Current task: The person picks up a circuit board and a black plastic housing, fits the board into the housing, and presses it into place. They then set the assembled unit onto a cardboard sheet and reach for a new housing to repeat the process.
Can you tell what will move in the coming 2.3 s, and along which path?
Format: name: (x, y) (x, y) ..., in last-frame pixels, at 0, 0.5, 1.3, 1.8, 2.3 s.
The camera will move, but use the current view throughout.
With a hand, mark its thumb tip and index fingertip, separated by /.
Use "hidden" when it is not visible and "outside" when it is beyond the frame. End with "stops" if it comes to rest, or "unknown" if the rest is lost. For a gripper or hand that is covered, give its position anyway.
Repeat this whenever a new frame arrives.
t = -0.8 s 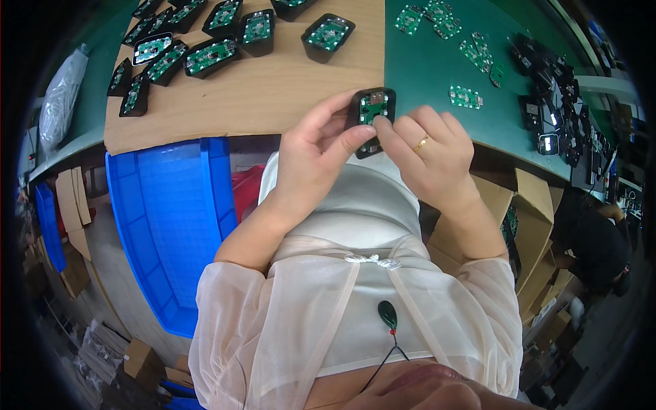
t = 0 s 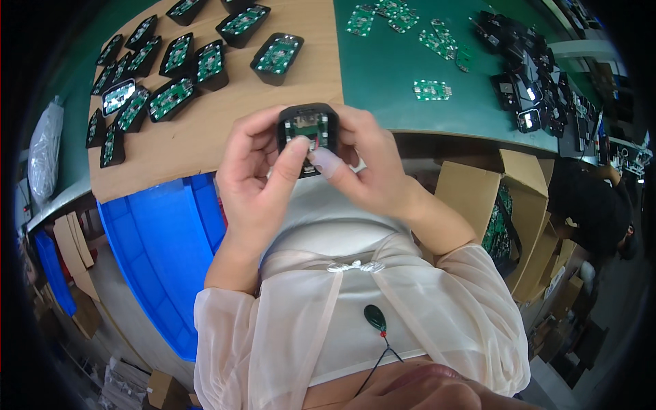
black housing with green circuit board: (308, 137) (235, 88) stops
empty black plastic housing: hidden hidden (441, 52) (364, 129) (335, 134)
left hand: (302, 144)/(285, 108) (217, 81)/(201, 71) (363, 147)/(363, 109) (378, 157)/(352, 96) (361, 157)/(332, 97)
right hand: (312, 157)/(317, 110) (476, 34)/(483, 27) (442, 65)/(454, 50) (380, 113)/(384, 105) (357, 121)/(367, 113)

